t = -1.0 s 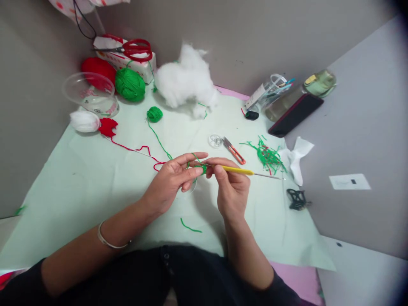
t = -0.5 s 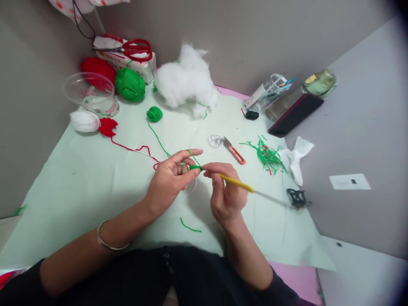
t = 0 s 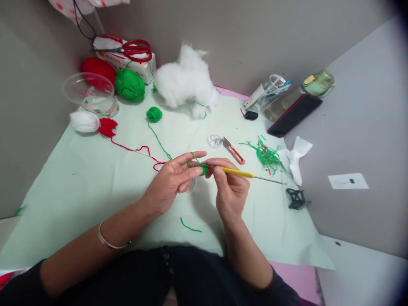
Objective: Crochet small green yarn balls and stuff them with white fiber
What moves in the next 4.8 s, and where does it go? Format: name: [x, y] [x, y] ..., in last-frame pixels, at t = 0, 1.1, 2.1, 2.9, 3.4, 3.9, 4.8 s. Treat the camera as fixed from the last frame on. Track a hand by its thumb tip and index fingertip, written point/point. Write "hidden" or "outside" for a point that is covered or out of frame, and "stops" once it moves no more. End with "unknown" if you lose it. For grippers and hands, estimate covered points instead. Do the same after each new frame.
yellow-handled crochet hook: [240, 173] [222, 193] [243, 165] [248, 163] [246, 162] [238, 190] [242, 170]
small green crochet piece: [203, 170] [195, 169] [202, 170] stops
right hand: [215, 167]/[206, 164] [204, 177]/[195, 169] [222, 163]/[213, 163] [229, 161]/[219, 163] [227, 161]/[217, 165] [212, 173]/[204, 168] [217, 164]/[210, 163]

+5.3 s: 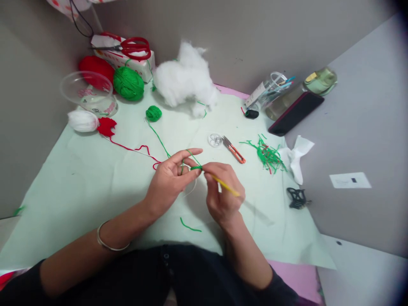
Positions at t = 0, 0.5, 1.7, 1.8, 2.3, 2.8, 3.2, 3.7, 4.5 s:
yellow-handled crochet hook: [229, 189] [242, 172] [227, 197] [260, 180] [237, 187] [244, 161] [211, 199] [234, 183] [248, 171]
left hand: [203, 169]/[201, 150] [204, 167]/[207, 153] [205, 168]/[208, 155] [202, 165]/[207, 154] [202, 165]/[208, 158] [202, 167]/[206, 157] [205, 169]/[205, 153] stops
right hand: [206, 176]/[197, 169] [213, 167]/[204, 165] [210, 174]/[201, 168] [225, 170]/[215, 166] [213, 171]/[206, 165] [226, 160]/[215, 162] [205, 175]/[195, 168] [207, 171]/[200, 165] [222, 167]/[210, 165]

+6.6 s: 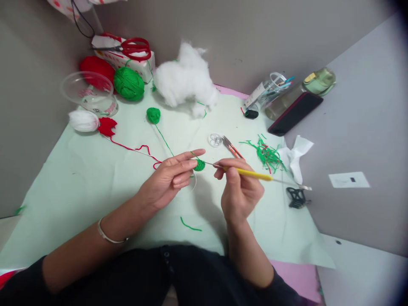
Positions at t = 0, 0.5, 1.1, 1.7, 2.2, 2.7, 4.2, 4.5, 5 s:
yellow-handled crochet hook: [256, 175] [227, 189] [246, 163] [244, 169] [250, 167] [249, 163] [214, 195] [252, 171] [257, 174]
left hand: [200, 163]/[206, 154] [201, 164]/[208, 159] [201, 165]/[204, 154] [201, 164]/[206, 151] [199, 163]/[204, 152] [201, 167]/[204, 154] [205, 170]/[205, 150] [202, 165]/[206, 153] [200, 163]/[206, 156]
right hand: [225, 167]/[214, 164] [210, 171]/[202, 165] [227, 161]/[216, 163] [222, 164]/[212, 162] [224, 163]/[214, 163] [227, 162]/[216, 163] [207, 173]/[198, 167] [229, 165]/[217, 165] [225, 167]/[216, 163]

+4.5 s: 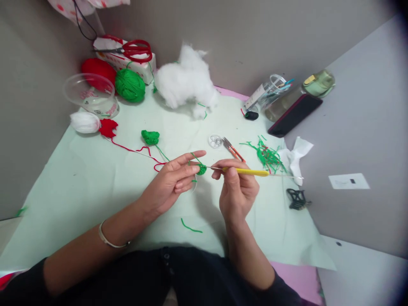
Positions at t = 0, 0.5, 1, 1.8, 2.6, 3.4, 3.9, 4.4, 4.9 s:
yellow-handled crochet hook: [253, 173] [258, 176] [248, 162] [247, 172] [246, 161] [252, 180] [243, 172] [241, 168] [245, 163]
right hand: [230, 167]/[218, 167] [226, 169]/[217, 165] [229, 162]/[219, 165] [222, 166]/[212, 164] [228, 162]/[217, 163] [225, 170]/[217, 166] [216, 167]/[208, 164] [220, 164]/[212, 163] [224, 162]/[214, 164]

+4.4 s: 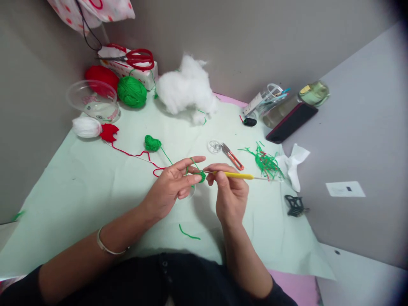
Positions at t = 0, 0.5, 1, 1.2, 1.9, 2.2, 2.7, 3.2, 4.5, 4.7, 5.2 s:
yellow-handled crochet hook: [240, 176] [243, 171] [211, 202] [235, 196] [224, 170] [208, 201] [310, 218] [336, 157] [277, 142] [288, 148] [293, 150]
small green crochet piece: [201, 176] [198, 176] [193, 177] [198, 173] [197, 172] [203, 178] [224, 204] [269, 182] [243, 144] [276, 143] [242, 155]
left hand: [203, 175]/[205, 158] [199, 175]/[202, 160] [202, 177]/[199, 157] [200, 170]/[203, 161] [200, 170]/[202, 161] [202, 174]/[203, 162] [236, 206]/[240, 178] [287, 190]/[307, 153] [250, 141]/[270, 128] [281, 147]/[303, 146] [253, 154]/[255, 131]
right hand: [219, 172]/[211, 170] [223, 170]/[213, 171] [201, 181]/[194, 175] [212, 178]/[203, 172] [206, 169]/[200, 165] [199, 181]/[193, 173] [260, 200]/[246, 193] [343, 154]/[285, 156] [278, 130]/[257, 136] [289, 135]/[279, 140] [290, 142]/[262, 143]

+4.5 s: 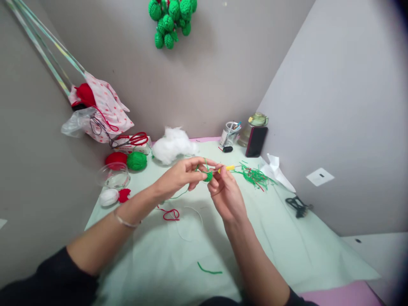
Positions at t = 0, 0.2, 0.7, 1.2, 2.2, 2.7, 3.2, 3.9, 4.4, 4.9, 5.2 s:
yellow-handled crochet hook: [227, 169] [240, 169] [231, 173] [227, 176] [229, 185] [237, 181] [233, 179] [247, 195] [222, 217] [217, 210] [236, 183]
small green crochet piece: [208, 177] [226, 170] [206, 184] [195, 192] stops
left hand: [210, 174]/[220, 163] [227, 172]/[241, 167] [208, 183]/[210, 168] [197, 189]/[198, 175] [201, 188]/[201, 176] [198, 187]/[199, 176] [201, 189]/[201, 176] [201, 192]/[198, 175] [204, 190]/[204, 177] [202, 188]/[199, 174] [199, 187]/[200, 178]
right hand: [223, 164]/[217, 168] [236, 161]/[234, 165] [225, 170]/[218, 173] [218, 175]/[211, 182] [212, 184]/[204, 183] [219, 182]/[210, 182] [221, 180]/[212, 183] [222, 192]/[211, 189] [207, 196]/[199, 189] [204, 194]/[195, 188] [218, 184]/[211, 183]

